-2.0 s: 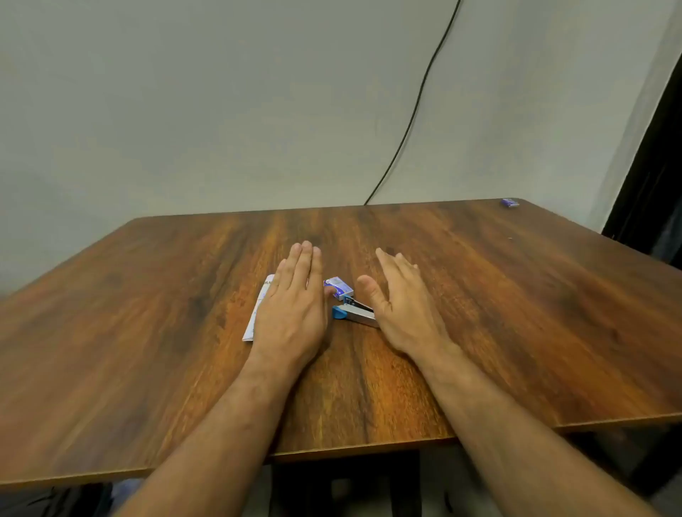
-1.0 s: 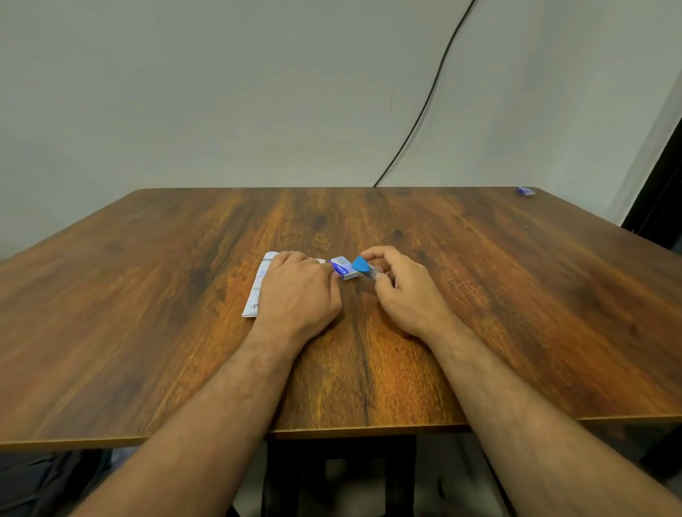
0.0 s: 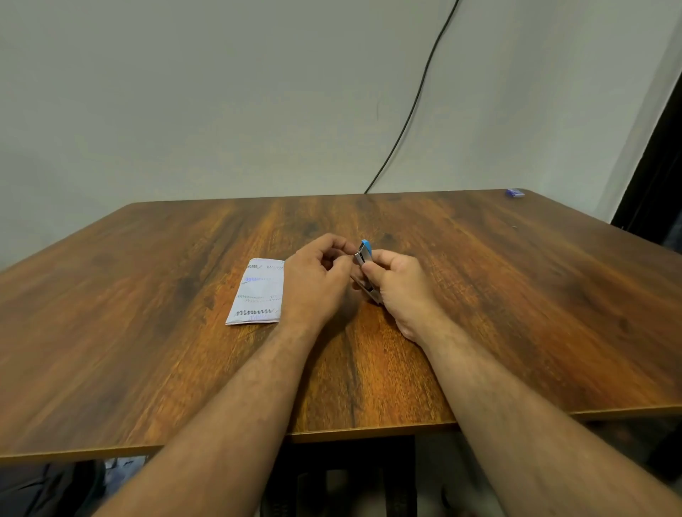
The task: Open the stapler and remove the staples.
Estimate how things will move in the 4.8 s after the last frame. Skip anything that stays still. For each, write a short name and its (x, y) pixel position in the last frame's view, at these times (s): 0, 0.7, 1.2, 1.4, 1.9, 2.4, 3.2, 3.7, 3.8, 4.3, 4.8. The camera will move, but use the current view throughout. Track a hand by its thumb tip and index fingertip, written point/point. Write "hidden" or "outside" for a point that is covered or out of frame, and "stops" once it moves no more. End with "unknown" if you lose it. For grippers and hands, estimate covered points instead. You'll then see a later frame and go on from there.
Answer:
blue and metal stapler: (367, 271) (362, 278) (362, 278) (375, 282) (376, 287) (371, 288) (346, 287) (362, 284) (357, 282) (351, 280) (366, 271)
left hand: (341, 262)/(357, 253) (358, 257)/(359, 241) (355, 263)/(361, 266) (350, 267)/(356, 266) (324, 289)/(340, 281) (322, 295)/(336, 286) (340, 292)/(348, 285) (339, 284)/(345, 278) (335, 279)/(341, 269) (324, 272)/(330, 260) (341, 276)/(342, 243)
right hand: (363, 264)/(350, 264) (357, 263)/(354, 246) (366, 265)/(362, 245) (378, 256)/(371, 250) (399, 270)/(415, 254) (398, 277)/(381, 286) (353, 279)/(358, 288) (389, 272)/(369, 279) (380, 274)/(368, 282) (374, 274)/(345, 263) (384, 276)/(376, 258)

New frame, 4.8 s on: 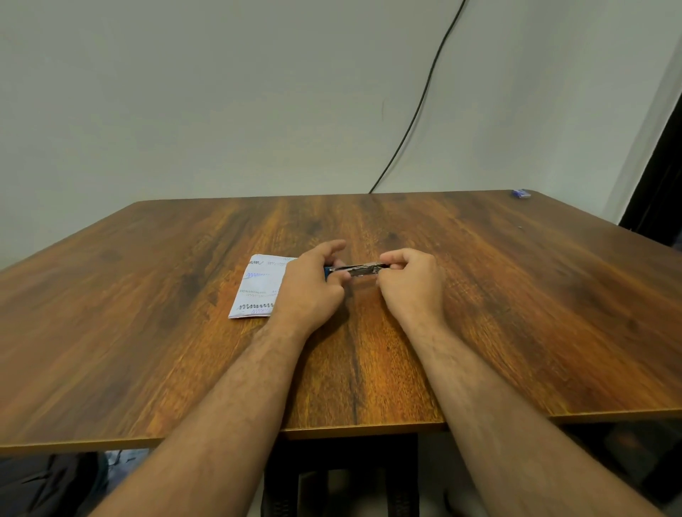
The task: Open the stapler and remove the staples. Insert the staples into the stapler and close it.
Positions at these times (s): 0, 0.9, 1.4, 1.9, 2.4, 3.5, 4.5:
blue and metal stapler: (369, 269) (366, 255) (362, 257) (369, 255) (366, 259) (360, 278) (377, 277)
small blue and white staple box: (343, 271) (343, 271) (343, 271) (343, 271) (343, 271) hidden (339, 245)
left hand: (344, 273)/(345, 240) (345, 264)/(359, 247) (337, 257)/(355, 246) (337, 261)/(355, 235) (340, 259)/(352, 253) (344, 270)/(346, 273) (333, 251)/(340, 245)
right hand: (387, 274)/(379, 256) (383, 258)/(379, 251) (378, 260)/(372, 254) (384, 257)/(382, 251) (380, 258)/(375, 250) (353, 288)/(360, 288) (364, 268)/(365, 273)

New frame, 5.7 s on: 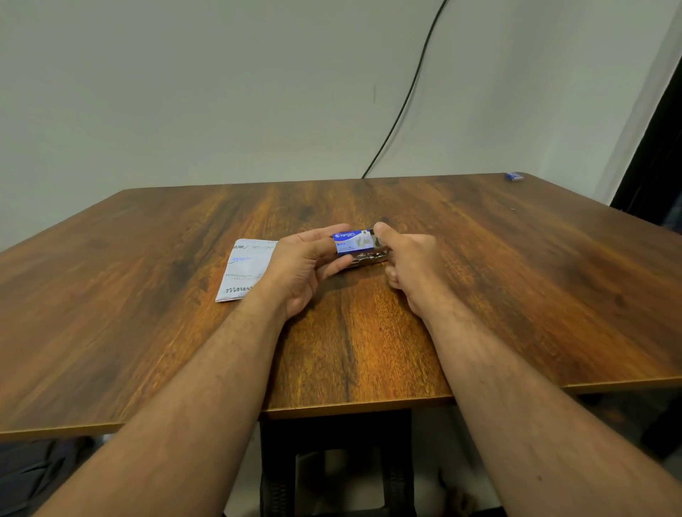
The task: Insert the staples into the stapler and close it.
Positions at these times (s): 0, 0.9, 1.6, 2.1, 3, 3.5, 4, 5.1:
small blue and white staple box: (354, 241) (349, 242) (339, 238) (332, 231) (334, 234) (342, 244) stops
left hand: (342, 246)/(350, 231) (344, 229)/(328, 233) (319, 218)/(304, 225) (336, 229)/(310, 215) (325, 226)/(324, 213) (337, 236)/(337, 228) (339, 241)/(343, 239) (342, 241)/(336, 232)
right hand: (373, 222)/(366, 248) (372, 240)/(367, 260) (362, 245)/(352, 271) (360, 239)/(351, 269) (383, 245)/(354, 242) (359, 240)/(351, 236) (355, 250)/(340, 242) (354, 261)/(349, 260)

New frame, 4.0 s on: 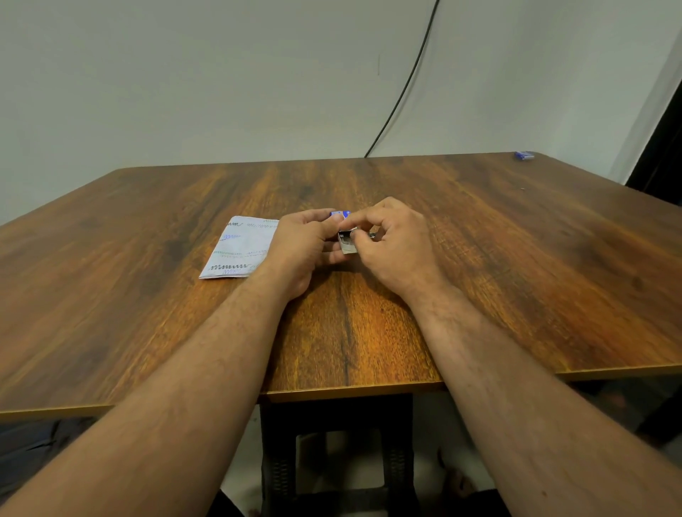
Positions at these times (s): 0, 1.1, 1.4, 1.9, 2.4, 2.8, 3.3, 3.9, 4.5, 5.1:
small blue and white staple box: (343, 226) (343, 222) (344, 222) (344, 222) (341, 222) (340, 221) (335, 218) (326, 214) (344, 209) (348, 208)
left hand: (339, 219)/(343, 217) (342, 220)/(336, 210) (343, 221)/(337, 211) (343, 223)/(338, 210) (342, 221)/(340, 213) (336, 214)/(324, 205) (330, 210)/(322, 202) (327, 209)/(307, 199) (355, 246)/(335, 193) (363, 234)/(341, 192)
right hand: (356, 228)/(339, 220) (354, 240)/(350, 238) (353, 238)/(348, 236) (352, 238)/(344, 237) (353, 232)/(350, 236) (378, 215)/(379, 216) (365, 215)/(367, 201) (360, 222)/(349, 214) (366, 219)/(358, 211) (366, 214)/(359, 206)

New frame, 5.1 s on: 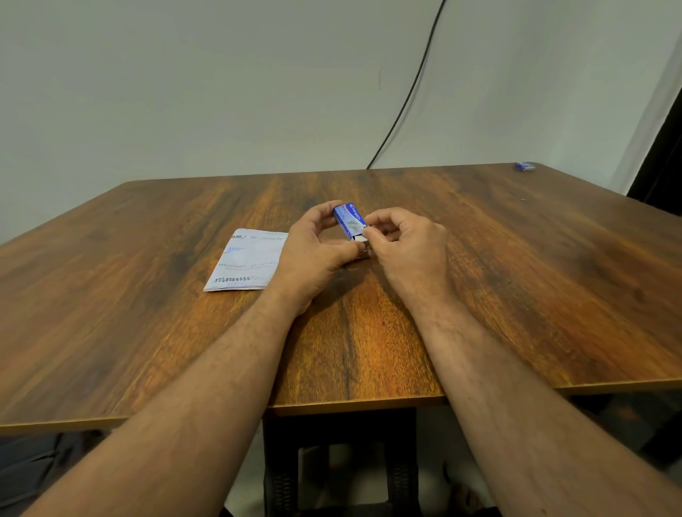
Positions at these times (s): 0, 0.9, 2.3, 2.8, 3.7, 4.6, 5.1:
blue and metal stapler: (363, 252) (363, 252) (363, 252) (350, 254) (349, 262) stops
small blue and white staple box: (351, 222) (327, 237) hidden (338, 248) stops
short strip of staples: hidden hidden (357, 231) (357, 248) (355, 256) (356, 258) hidden
left hand: (366, 247)/(344, 206) (338, 236)/(322, 247) (347, 230)/(357, 235) (341, 257)/(338, 250) (337, 263)/(347, 254) (341, 266)/(349, 260) (342, 266)/(350, 260)
right hand: (368, 228)/(361, 221) (363, 241)/(356, 232) (363, 228)/(360, 223) (361, 246)/(361, 247) (361, 253)/(355, 252) (369, 257)/(362, 256) (375, 258)/(357, 254)

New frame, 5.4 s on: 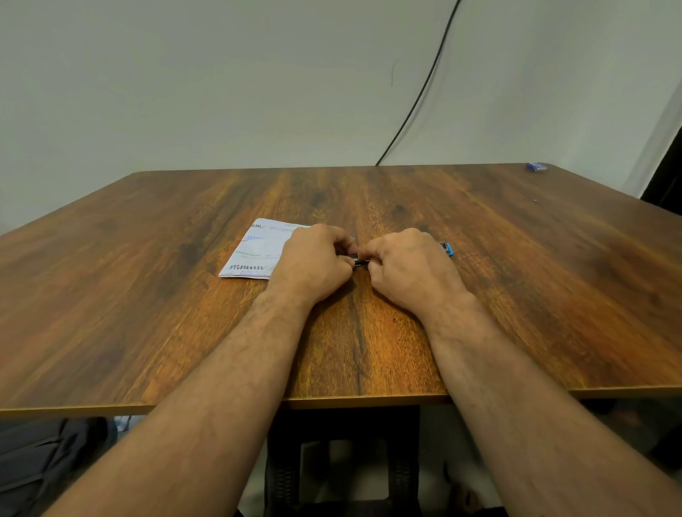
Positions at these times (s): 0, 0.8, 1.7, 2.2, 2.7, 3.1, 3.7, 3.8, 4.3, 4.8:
blue and metal stapler: (363, 261) (370, 256) (365, 259) (365, 258) (367, 258) (373, 256) (374, 235) (374, 233) (381, 230) (368, 233)
left hand: (348, 261)/(358, 255) (350, 261)/(357, 248) (353, 262)/(365, 246) (355, 264)/(364, 243) (357, 261)/(363, 247) (343, 263)/(362, 246) (340, 238)/(349, 225) (339, 236)/(349, 223) (340, 236)/(352, 227) (349, 241)/(362, 229)
right hand: (372, 257)/(354, 252) (392, 245)/(373, 239) (372, 259)/(363, 252) (378, 254)/(365, 251) (378, 246)/(371, 250) (398, 253)/(383, 236) (402, 226)/(403, 215) (399, 219)/(406, 211) (398, 212)/(399, 197) (373, 225)/(376, 189)

